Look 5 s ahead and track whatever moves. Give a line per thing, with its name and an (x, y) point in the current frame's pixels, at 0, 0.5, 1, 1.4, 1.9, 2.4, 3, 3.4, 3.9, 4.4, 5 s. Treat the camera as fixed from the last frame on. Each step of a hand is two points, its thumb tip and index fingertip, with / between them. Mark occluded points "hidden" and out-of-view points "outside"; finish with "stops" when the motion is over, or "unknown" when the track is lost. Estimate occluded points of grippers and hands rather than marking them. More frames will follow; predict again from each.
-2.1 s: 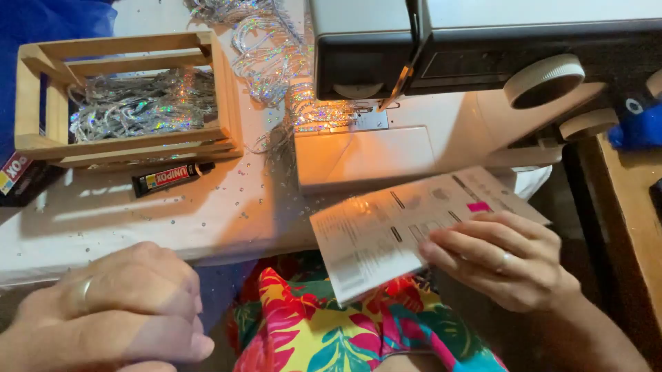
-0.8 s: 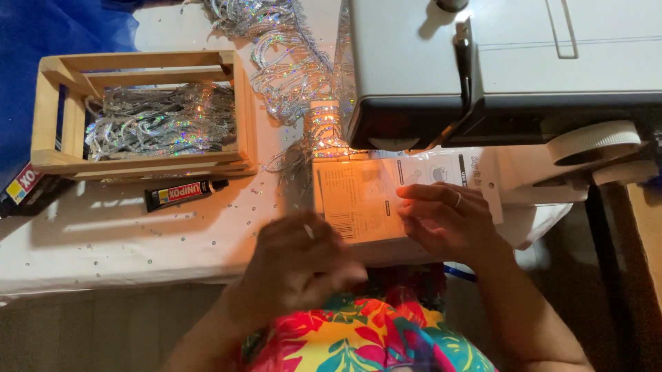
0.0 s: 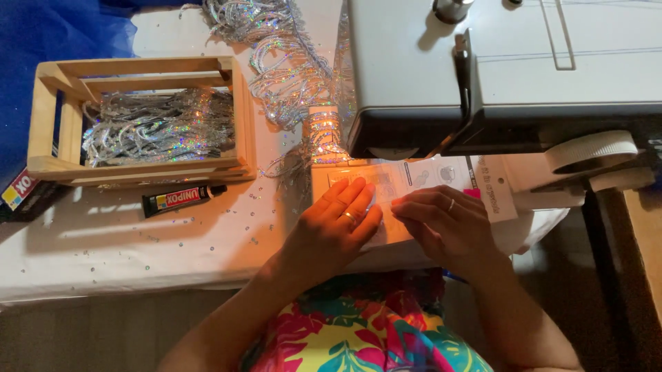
printed card in plastic sleeve: (412, 196) (415, 196) (412, 189) (408, 192) (399, 202) (385, 199) (388, 197) (391, 197) (388, 191) stops
sheer blue tulle strip: (391, 196) (392, 191) (389, 183) (384, 180) (381, 177) (380, 178) (377, 195) (382, 192) (374, 192) (378, 196) (372, 201)
left hand: (376, 224)/(381, 205) (376, 221)/(384, 206) (373, 209)/(386, 193) (377, 216)/(393, 198) (368, 222)/(373, 215) (331, 215)/(343, 201) (368, 246)/(356, 199) (381, 250)/(368, 188) (367, 241)/(363, 178) (370, 236)/(355, 188) (380, 227)/(368, 191)
right hand: (402, 216)/(393, 209) (410, 211)/(401, 200) (410, 193)/(400, 180) (405, 190)/(394, 177) (396, 185)/(391, 168) (402, 185)/(397, 169) (406, 215)/(398, 204) (415, 195)/(411, 185) (406, 199)/(401, 189) (376, 234)/(375, 225) (376, 238)/(373, 229)

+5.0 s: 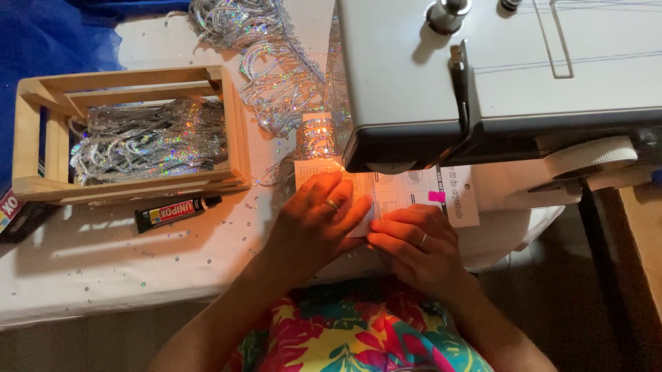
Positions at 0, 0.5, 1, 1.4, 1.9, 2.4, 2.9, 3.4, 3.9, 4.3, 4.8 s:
sheer blue tulle strip: (367, 209) (371, 210) (372, 206) (370, 206) (366, 200) (372, 197) (378, 202) (381, 208) (379, 215) (380, 215) (390, 207)
left hand: (376, 234)/(363, 199) (379, 239)/(367, 209) (374, 238)/(371, 213) (368, 208)/(363, 215) (370, 226)/(367, 213) (372, 217)/(371, 207) (367, 201)/(366, 201) (368, 201)/(368, 194) (365, 204)/(370, 192) (369, 203)/(372, 191) (379, 202)/(382, 194)
right hand: (373, 247)/(370, 238) (383, 250)/(377, 248) (390, 289)/(381, 286) (406, 243)/(399, 238) (377, 200)/(389, 190) (384, 191)/(407, 207) (385, 189)/(411, 209) (386, 191)/(414, 208) (386, 191)/(409, 204) (388, 191)/(407, 204) (405, 198)/(406, 200)

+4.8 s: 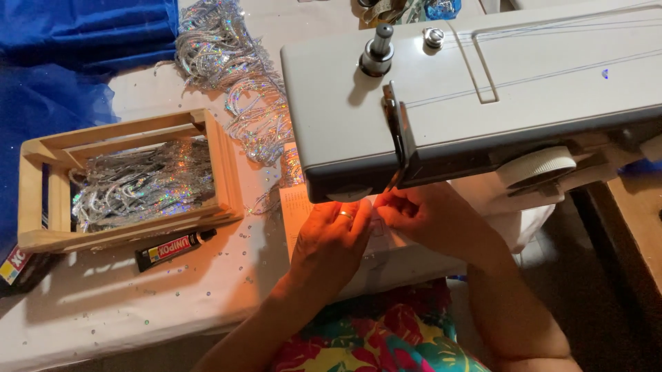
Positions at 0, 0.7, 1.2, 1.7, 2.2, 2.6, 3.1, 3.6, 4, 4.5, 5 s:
sheer blue tulle strip: (375, 222) (379, 207) hidden hidden hidden (363, 210) (363, 213) (365, 223) stops
left hand: (364, 219)/(366, 211) (368, 219)/(364, 213) (354, 217)/(346, 222) (365, 224)/(343, 212) (365, 228)/(342, 212) (369, 224)/(352, 218) (373, 229)/(354, 218) (388, 231)/(356, 210) (392, 232)/(354, 209) (382, 224)/(349, 208) (384, 226)/(351, 208)
right hand: (388, 213)/(390, 214) (395, 196)/(405, 207) (354, 187)/(378, 201) (350, 193)/(384, 211) (355, 188)/(392, 211) (377, 183)/(388, 193) (374, 187)/(388, 196) (376, 191)/(395, 198) (377, 198)/(400, 204) (400, 253)/(399, 204) (394, 252)/(397, 196)

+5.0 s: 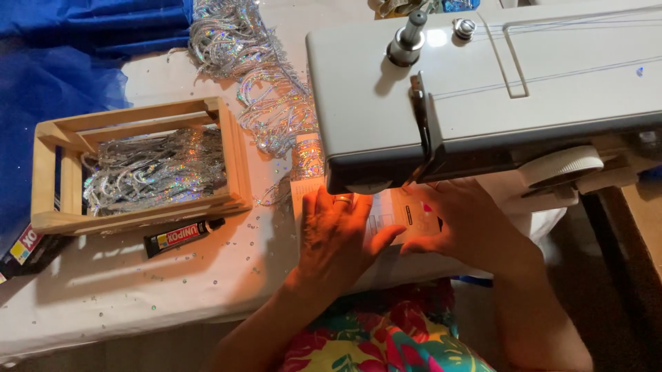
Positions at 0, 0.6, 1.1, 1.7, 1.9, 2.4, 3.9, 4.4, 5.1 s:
black Unipox glue tube: (177, 237) (177, 237) (177, 237) (177, 237) (177, 237) (177, 237) (376, 338) (415, 278) (425, 273)
small black tube cap: (217, 223) (217, 223) (217, 223) (217, 223) (217, 223) (217, 223) outside (370, 304) (371, 293)
sheer blue tulle strip: (376, 215) (376, 211) (374, 211) (370, 217) (371, 212) (363, 208) (371, 219) stops
left hand: (395, 223)/(363, 203) (393, 221)/(362, 208) (389, 220)/(362, 207) (381, 256)/(364, 214) (368, 254)/(367, 218) (374, 256)/(381, 254) outside/(375, 331) (384, 322)/(362, 296) (373, 304)/(365, 289)
right hand: (404, 250)/(410, 194) (397, 218)/(404, 181) (408, 183)/(407, 174) (397, 261)/(391, 231) (398, 260)/(398, 242) (411, 270)/(410, 259) (410, 336)/(378, 308) (439, 269)/(407, 270) (449, 270)/(418, 266)

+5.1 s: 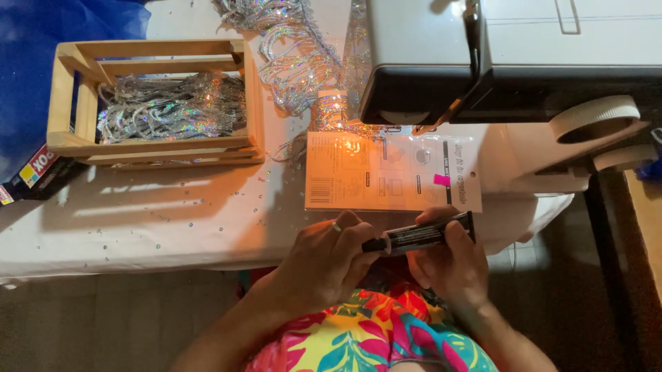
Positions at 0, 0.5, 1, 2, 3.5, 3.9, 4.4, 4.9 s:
black Unipox glue tube: (426, 234) (422, 232) (396, 238) (493, 159) (425, 144) (425, 144) (426, 148) (426, 151)
small black tube cap: (372, 245) (367, 247) (334, 237) (208, 187) stops
left hand: (374, 255)/(368, 239) (374, 250)/(354, 250) (326, 230)/(328, 244) (373, 229)/(386, 213) (394, 232)/(398, 220) (392, 232)/(396, 220) (391, 235)/(395, 221) (392, 238)/(396, 223)
right hand: (453, 226)/(422, 222) (447, 226)/(419, 220) (419, 245)/(402, 224) (527, 174)/(514, 150) (428, 149)/(431, 144) (425, 151)/(431, 146) (435, 158)/(438, 148) (436, 158)/(438, 143)

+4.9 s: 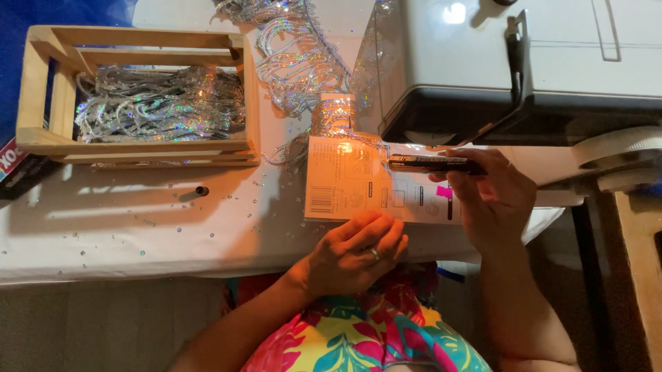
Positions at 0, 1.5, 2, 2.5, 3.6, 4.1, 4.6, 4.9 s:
black Unipox glue tube: (437, 164) (446, 195) (447, 205) (448, 217) (472, 226) (509, 268) (473, 259) (288, 253)
left hand: (402, 256)/(406, 239) (404, 255)/(406, 239) (403, 244)/(405, 240) (401, 246)/(406, 240) (391, 254)/(394, 253) (377, 250)/(388, 244) (343, 311)/(352, 307) (263, 327)/(246, 249)
right hand: (451, 174)/(453, 158) (466, 204)/(461, 189) (464, 212)/(465, 196) (466, 226)/(465, 206) (507, 223)/(494, 212) (505, 256)/(488, 242) (455, 264)/(424, 238) (301, 257)/(278, 260)

